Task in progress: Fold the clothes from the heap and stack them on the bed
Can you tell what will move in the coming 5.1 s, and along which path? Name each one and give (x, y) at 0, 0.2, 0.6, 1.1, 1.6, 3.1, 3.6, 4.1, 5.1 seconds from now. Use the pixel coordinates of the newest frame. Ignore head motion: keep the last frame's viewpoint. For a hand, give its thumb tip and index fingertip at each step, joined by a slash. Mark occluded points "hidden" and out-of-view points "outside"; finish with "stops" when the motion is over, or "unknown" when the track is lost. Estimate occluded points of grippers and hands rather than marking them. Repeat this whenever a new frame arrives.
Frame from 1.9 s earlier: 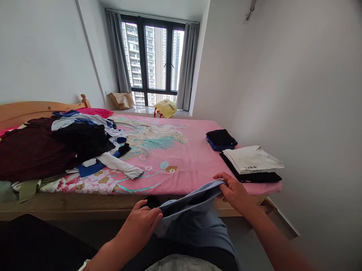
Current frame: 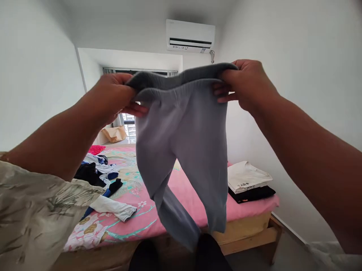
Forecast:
light blue trousers: (181, 135) (179, 163) (174, 238) outside outside (220, 241) (173, 261) (178, 270) (180, 270)
left hand: (135, 94)/(142, 91) (125, 122)/(129, 126) (135, 229)/(140, 233) outside outside unknown
right hand: (226, 76)/(219, 82) (214, 119)/(210, 118) (219, 177)/(218, 179) (217, 246)/(229, 270) (216, 245)/(216, 258) (228, 202)/(229, 211) (181, 238)/(182, 247) (177, 270)/outside outside

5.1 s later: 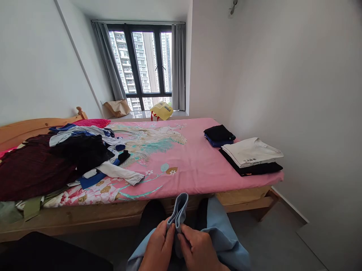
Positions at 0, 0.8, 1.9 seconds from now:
light blue trousers: (182, 226) (185, 228) (215, 180)
left hand: (176, 223)/(180, 222) (175, 243)/(180, 219) (196, 205)/(202, 213)
right hand: (179, 234)/(178, 241) (197, 218)/(190, 225) (207, 115)/(211, 111)

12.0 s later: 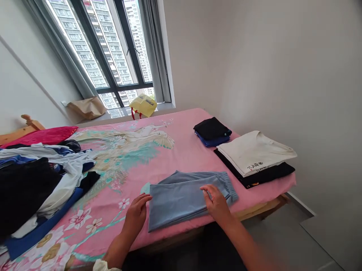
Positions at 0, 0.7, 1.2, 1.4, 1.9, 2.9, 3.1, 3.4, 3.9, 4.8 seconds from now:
light blue trousers: (187, 198) (186, 198) (189, 197) (188, 199) (187, 199) (186, 199) (187, 200) (190, 198) (187, 199) (179, 195)
left hand: (144, 202)/(151, 197) (160, 189)/(156, 189) (157, 221)/(160, 200) (155, 230)/(156, 211) (155, 230)/(150, 213) (152, 230)/(152, 210) (149, 233)/(150, 212) (173, 208)/(174, 195) (152, 194)/(147, 185) (204, 198)/(202, 185)
right hand: (207, 192)/(202, 190) (206, 189)/(203, 184) (207, 190)/(204, 184) (207, 190)/(204, 185) (207, 190)/(204, 185) (207, 191)/(204, 185) (207, 191)/(204, 185) (206, 191)/(204, 185) (210, 186)/(206, 182) (223, 188)/(226, 184)

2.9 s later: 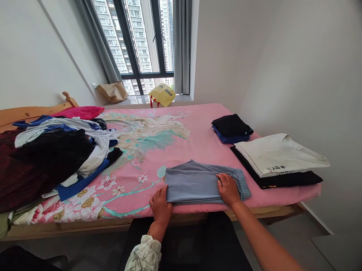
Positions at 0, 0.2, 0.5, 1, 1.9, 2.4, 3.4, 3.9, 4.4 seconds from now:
light blue trousers: (199, 184) (200, 184) (203, 184) (199, 184) (192, 180) (188, 181) (180, 183) (183, 184) (181, 180)
left hand: (166, 202)/(167, 186) (164, 203)/(166, 188) (187, 188)/(188, 178) (167, 174)/(163, 166) (217, 186)/(216, 175) (202, 176)/(204, 169) (168, 180)/(169, 168) (175, 189)/(167, 174) (168, 176)/(168, 170)
right hand: (219, 181)/(217, 176) (219, 181)/(217, 176) (219, 181)/(217, 176) (223, 177)/(219, 173) (236, 181)/(239, 178) (210, 173)/(210, 162) (181, 190)/(180, 183) (190, 170)/(196, 162) (196, 169)/(194, 166)

